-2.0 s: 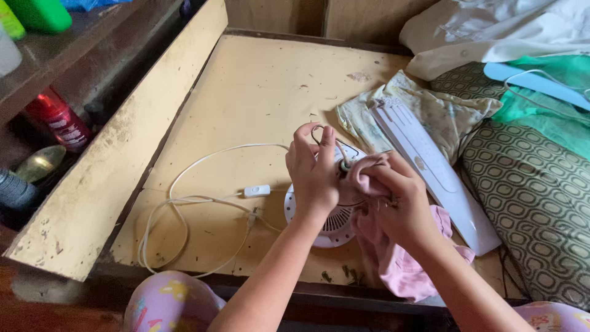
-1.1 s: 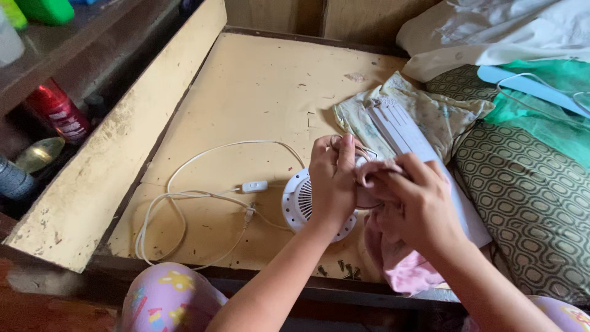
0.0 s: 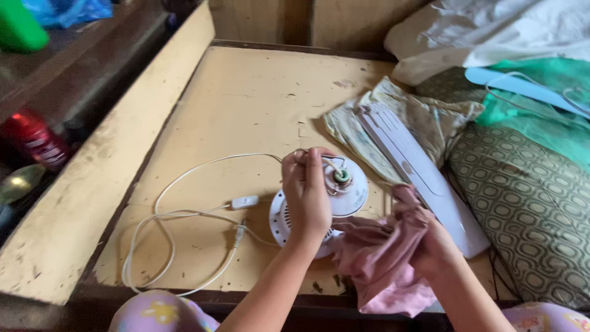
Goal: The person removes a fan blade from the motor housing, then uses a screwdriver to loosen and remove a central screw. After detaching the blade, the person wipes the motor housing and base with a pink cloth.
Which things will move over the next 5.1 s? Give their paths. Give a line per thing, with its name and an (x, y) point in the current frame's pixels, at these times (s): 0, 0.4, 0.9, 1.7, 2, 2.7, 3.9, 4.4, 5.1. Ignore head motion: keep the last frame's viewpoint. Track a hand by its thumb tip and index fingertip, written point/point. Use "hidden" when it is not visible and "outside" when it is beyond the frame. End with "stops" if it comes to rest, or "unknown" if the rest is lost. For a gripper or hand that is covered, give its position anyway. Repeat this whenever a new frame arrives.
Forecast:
white fan motor housing with hook and cord: (332, 199) (340, 199) (339, 197) (344, 201) (346, 203) (352, 201) (345, 201) stops
pink cloth: (385, 258) (388, 252) (391, 249) (422, 239) (397, 247) (398, 248) (403, 249) (399, 249) (402, 254)
left hand: (312, 152)/(331, 159) (318, 153)/(335, 160) (312, 151)/(327, 156) (320, 155)/(337, 162) (327, 159)/(337, 162) (341, 163)/(355, 164) (328, 164)/(348, 167) (335, 166)/(351, 168) (333, 166)/(350, 166)
right hand: (411, 202)/(399, 198) (433, 206)/(398, 202) (434, 214)/(416, 201) (506, 209)/(473, 184) (421, 215)/(409, 192) (393, 190)/(385, 184) (381, 188)/(382, 174) (378, 200)/(380, 184) (392, 204)/(387, 189)

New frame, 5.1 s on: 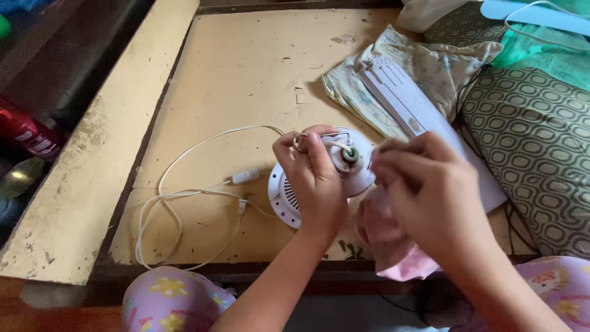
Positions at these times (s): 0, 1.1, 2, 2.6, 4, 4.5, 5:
white fan motor housing with hook and cord: (330, 175) (329, 175) (331, 177) (333, 180) (339, 179) (344, 181) (337, 181)
pink cloth: (392, 231) (388, 225) (392, 228) (388, 221) (396, 220) (412, 226) (400, 219)
left hand: (313, 138)/(334, 137) (317, 139)/(339, 137) (321, 141)/(342, 138) (310, 140)/(332, 138) (311, 142)/(335, 143) (314, 142)/(332, 146) (303, 141)/(329, 148)
right hand: (380, 176)/(374, 160) (368, 172)/(368, 158) (379, 182)/(374, 164) (397, 175)/(399, 164) (384, 158)/(380, 146) (382, 187)/(372, 166) (404, 175)/(404, 163)

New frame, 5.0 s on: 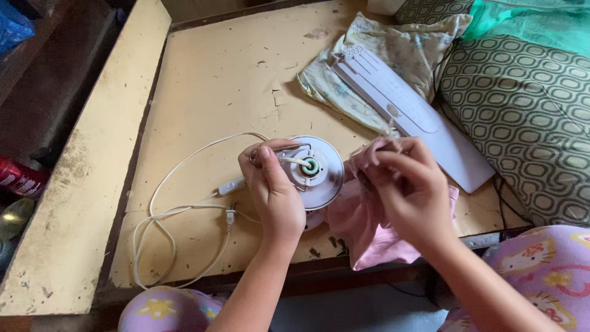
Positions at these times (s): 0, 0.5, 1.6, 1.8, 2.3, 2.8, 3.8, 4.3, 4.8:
white fan motor housing with hook and cord: (306, 184) (305, 184) (304, 184) (306, 186) (302, 181) (303, 184) (302, 199) (289, 188) (288, 184)
pink cloth: (373, 214) (367, 219) (364, 216) (364, 221) (361, 224) (367, 224) (372, 219) (361, 222) (354, 221)
left hand: (265, 151)/(295, 153) (266, 149)/(294, 148) (271, 148)/(298, 147) (271, 150)/(299, 147) (270, 148)/(297, 147) (262, 152)/(288, 150) (265, 159)/(289, 137) (244, 154)/(266, 126) (249, 150)/(270, 122)
right hand: (373, 170)/(371, 158) (350, 177)/(343, 170) (380, 180)/(375, 177) (368, 185)/(362, 180) (351, 185)/(337, 170) (354, 174)/(349, 165) (329, 166)/(327, 152) (335, 179)/(329, 171) (332, 182)/(329, 172)

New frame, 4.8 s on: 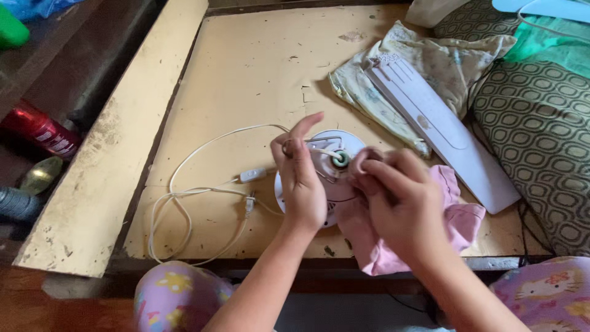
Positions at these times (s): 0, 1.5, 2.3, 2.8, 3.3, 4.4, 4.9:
white fan motor housing with hook and cord: (328, 181) (324, 197) (337, 193) (330, 160) (332, 162) (332, 162) (320, 162)
pink cloth: (389, 226) (397, 226) (398, 228) (441, 200) (442, 208) (421, 206) (393, 166)
left hand: (296, 142)/(317, 117) (297, 151)/(326, 142) (337, 156)/(353, 115) (306, 70)/(324, 58) (411, 243)/(407, 218) (320, 185)/(299, 168) (328, 183)/(320, 172)
right hand: (370, 184)/(368, 173) (382, 161)/(377, 152) (398, 170)/(392, 161) (490, 135)/(489, 130) (453, 170)/(485, 143) (387, 247)/(372, 188) (388, 175)/(389, 131)

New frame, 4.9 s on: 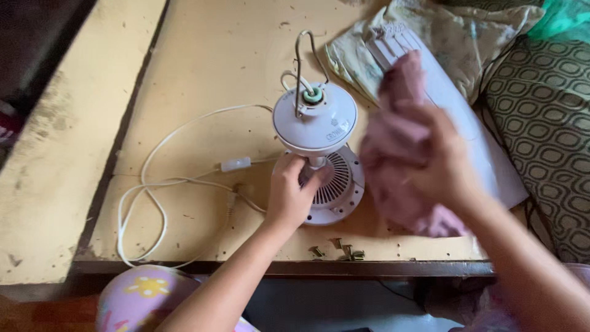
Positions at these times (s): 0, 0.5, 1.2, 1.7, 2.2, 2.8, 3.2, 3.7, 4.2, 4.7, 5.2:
white fan motor housing with hook and cord: (317, 152) (316, 152) (324, 162) (313, 159) (308, 154) (310, 157) (304, 155) (313, 158) (312, 149) (308, 152) (315, 161)
pink cloth: (406, 157) (406, 191) (412, 190) (406, 207) (404, 192) (405, 186) (401, 208) (403, 196) (407, 208) (402, 203) (406, 203)
right hand: (398, 167)/(404, 113) (376, 181)/(372, 177) (340, 157)/(338, 142) (364, 215)/(349, 203) (361, 169)/(349, 148) (345, 151)/(347, 139) (382, 208)/(370, 193) (386, 182)/(374, 153) (361, 215)/(348, 193) (358, 195)/(340, 179) (363, 185)/(346, 169)

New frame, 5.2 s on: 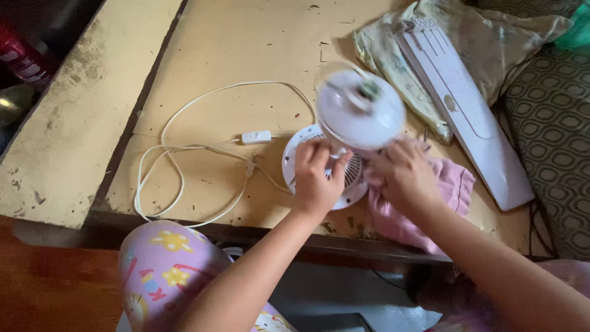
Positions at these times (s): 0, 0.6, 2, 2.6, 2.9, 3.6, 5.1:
white fan motor housing with hook and cord: (347, 140) (342, 139) (332, 134) (315, 122) (326, 133) (325, 135) (328, 146)
pink cloth: (419, 196) (420, 190) (429, 183) (438, 184) (424, 187) (421, 190) (428, 186)
left hand: (352, 155)/(339, 147) (348, 150)/(330, 144) (344, 151)/(337, 141) (338, 138)/(323, 140) (340, 143)/(325, 140) (335, 146)/(328, 140) (341, 156)/(337, 139)
right hand: (379, 175)/(364, 157) (371, 159)/(367, 149) (390, 169)/(375, 146) (459, 142)/(460, 130) (388, 184)/(384, 154) (362, 194)/(356, 175) (431, 160)/(433, 138)

